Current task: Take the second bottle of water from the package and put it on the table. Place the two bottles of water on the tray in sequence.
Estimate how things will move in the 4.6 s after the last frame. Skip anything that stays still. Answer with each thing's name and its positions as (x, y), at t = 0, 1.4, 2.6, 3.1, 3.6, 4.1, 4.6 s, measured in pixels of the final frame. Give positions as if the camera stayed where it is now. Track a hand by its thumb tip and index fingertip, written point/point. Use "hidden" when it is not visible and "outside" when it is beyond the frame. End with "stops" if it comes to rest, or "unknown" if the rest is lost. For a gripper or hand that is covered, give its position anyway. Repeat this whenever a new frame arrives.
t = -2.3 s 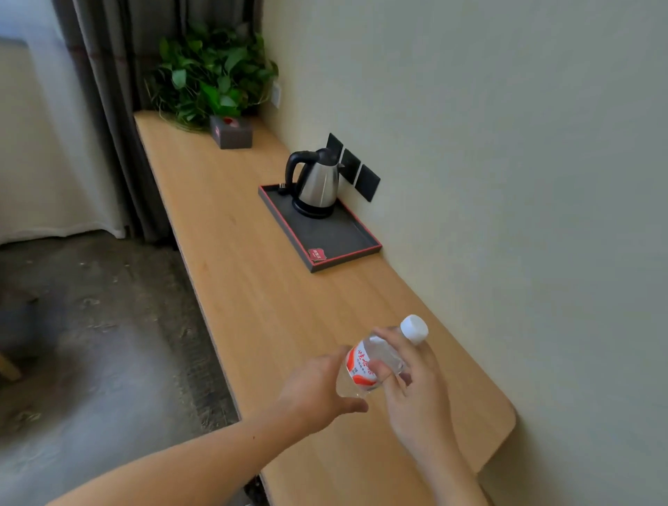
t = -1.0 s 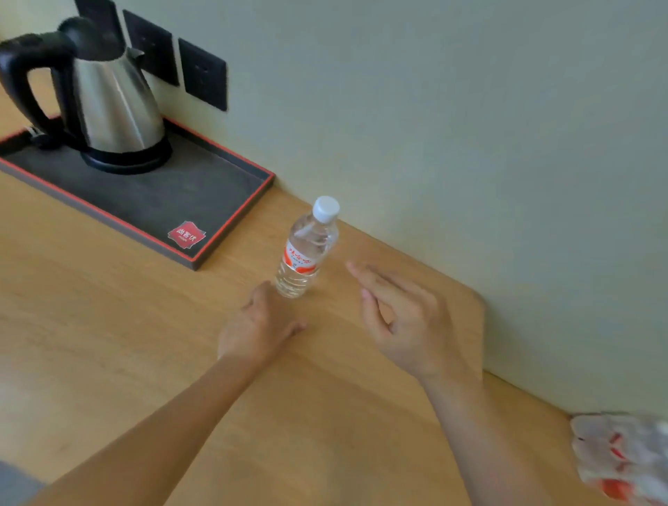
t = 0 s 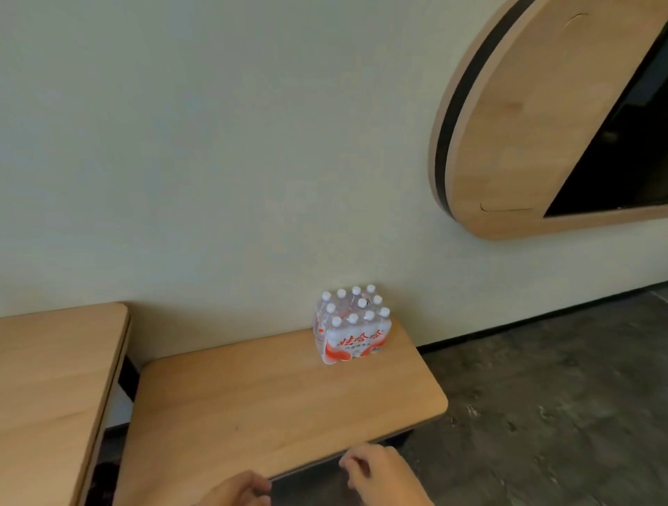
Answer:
clear water bottle with red and white label: (361, 307) (361, 294) (363, 232) (320, 304) outside hidden outside
left hand: outside (366, 313)/(338, 293) (372, 266)/(354, 254) (336, 349)/(301, 327) outside outside outside
right hand: (342, 463)/(337, 472) (356, 307)/(351, 304) (372, 224)/(369, 217) (317, 313)/(309, 288) outside unknown

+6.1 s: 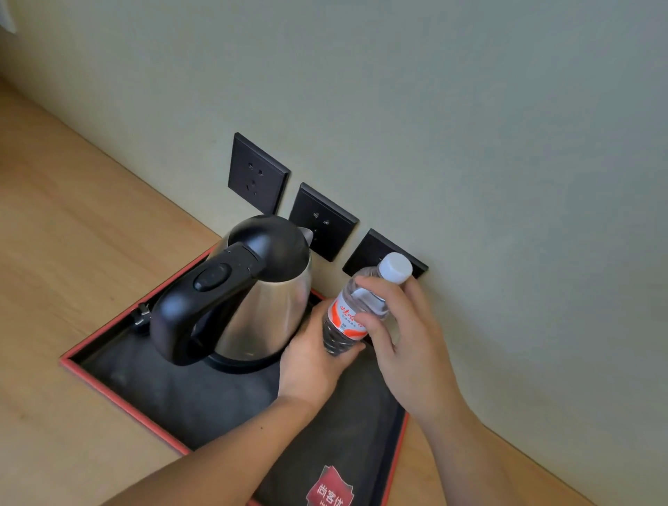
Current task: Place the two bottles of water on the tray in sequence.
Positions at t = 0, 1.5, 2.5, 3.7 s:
clear water bottle with red and white label: hidden outside (445, 391) (404, 345)
left hand: (366, 345)/(346, 301) outside (452, 445)/(428, 378) (399, 385)/(375, 332)
right hand: (367, 312)/(359, 281) outside (499, 417)/(493, 377) (428, 357)/(416, 320)

